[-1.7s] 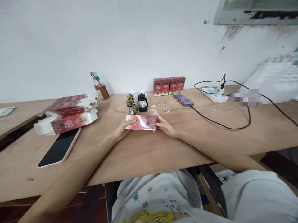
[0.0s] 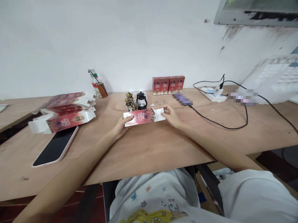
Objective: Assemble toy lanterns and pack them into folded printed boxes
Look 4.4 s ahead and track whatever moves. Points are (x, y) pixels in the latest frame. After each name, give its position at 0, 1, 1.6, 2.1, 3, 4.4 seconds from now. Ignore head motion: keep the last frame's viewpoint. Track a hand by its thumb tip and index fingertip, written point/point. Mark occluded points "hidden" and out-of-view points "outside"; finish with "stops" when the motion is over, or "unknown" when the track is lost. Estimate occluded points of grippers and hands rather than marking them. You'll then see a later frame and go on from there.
right hand: (161, 114)/(159, 110) (156, 118)/(155, 116) (156, 120)/(155, 112) (156, 119)/(157, 115) (156, 121)/(156, 123) (181, 95)/(182, 96)

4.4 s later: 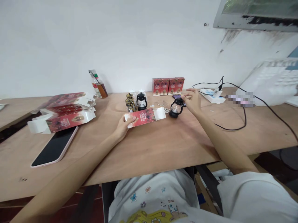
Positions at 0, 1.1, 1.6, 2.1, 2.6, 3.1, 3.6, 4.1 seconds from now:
red printed cardboard box: (141, 118) (150, 130) (152, 126) (151, 126) (150, 127) (149, 128) (149, 128) (150, 125)
left hand: (137, 118)/(135, 115) (150, 143)/(152, 123) (144, 132)/(149, 120) (142, 131)/(147, 119) (137, 129)/(146, 121) (129, 126)/(143, 123) (134, 129)/(142, 126) (139, 124)/(141, 124)
right hand: (181, 96)/(182, 97) (153, 132)/(148, 118) (156, 126)/(149, 119) (155, 127)/(148, 118) (154, 127)/(147, 118) (153, 131)/(147, 120) (154, 128)/(147, 124) (153, 128)/(150, 115)

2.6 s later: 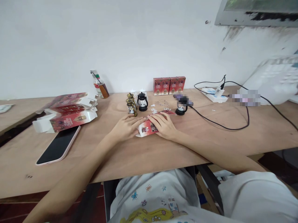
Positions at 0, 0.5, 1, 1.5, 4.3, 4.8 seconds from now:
red printed cardboard box: (150, 126) (149, 128) (149, 127) (150, 125) hidden (64, 92)
left hand: (138, 129)/(146, 121) (130, 125)/(144, 122) (135, 129)/(143, 125) (139, 124)/(142, 123) unknown
right hand: (154, 127)/(147, 118) (154, 131)/(147, 119) (155, 128)/(148, 124) (153, 128)/(150, 115) (152, 134)/(142, 129) (164, 116)/(159, 108)

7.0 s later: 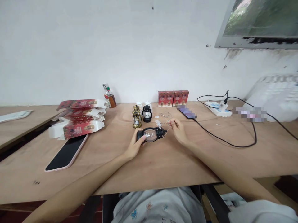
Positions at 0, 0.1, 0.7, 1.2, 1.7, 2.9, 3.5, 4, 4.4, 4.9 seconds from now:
black toy lantern: (151, 134) (152, 135) (153, 136) (151, 134) (148, 132) (150, 134) (145, 139) (148, 142) (148, 143) (146, 139)
thin wire lantern handle: (168, 128) (168, 127) (162, 128) (164, 130) (173, 113) hidden hidden hidden hidden hidden
small plastic battery pull tab: hidden hidden hidden hidden hidden hidden hidden (153, 142) (154, 141) (158, 133)
left hand: (146, 135)/(144, 133) (147, 135)/(144, 134) (150, 137)/(146, 135) (148, 133)/(145, 132) (146, 131)/(142, 132) (149, 135)/(143, 131) (147, 144)/(147, 135) (150, 146)/(150, 138) (151, 146)/(152, 138) (148, 143)/(149, 134)
right hand: (171, 121)/(169, 125) (171, 120)/(168, 123) (158, 137)/(158, 127) (158, 133)/(164, 131) (172, 112)/(175, 114) (162, 115)/(165, 118) (156, 144)/(156, 142) (153, 141)/(153, 142) (154, 142)/(154, 142) (159, 134)/(158, 135)

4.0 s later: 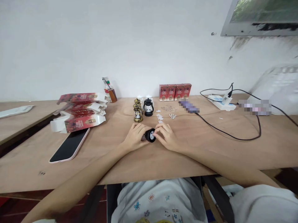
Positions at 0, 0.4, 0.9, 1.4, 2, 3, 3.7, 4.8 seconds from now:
small plastic battery pull tab: (154, 134) (155, 134) (159, 126) hidden hidden hidden hidden hidden
right hand: (155, 134)/(155, 135) (156, 134)/(155, 135) (160, 127)/(159, 128) (161, 108)/(161, 110) (160, 108)/(160, 111) (154, 135)/(151, 127) (154, 137)/(152, 131) (154, 138)/(159, 141)

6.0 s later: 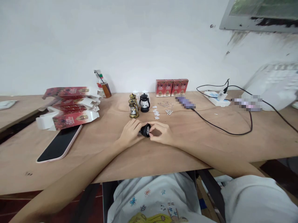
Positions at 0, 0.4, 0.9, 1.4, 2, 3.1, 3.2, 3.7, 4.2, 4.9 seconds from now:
small white battery cover: (149, 131) (150, 129) (160, 115) hidden hidden hidden hidden hidden hidden hidden
left hand: (148, 133)/(146, 124) (145, 129)/(145, 122) (142, 128)/(143, 121) (143, 129)/(143, 121) (145, 130)/(145, 121) (146, 130)/(144, 124) stops
right hand: (151, 134)/(150, 133) (151, 131)/(151, 132) (160, 115)/(160, 116) (151, 116)/(152, 109) (159, 109)/(157, 109) (149, 129)/(148, 130) (150, 129)/(148, 130) (150, 130)/(148, 130) (151, 129)/(149, 130) (150, 131)/(149, 133)

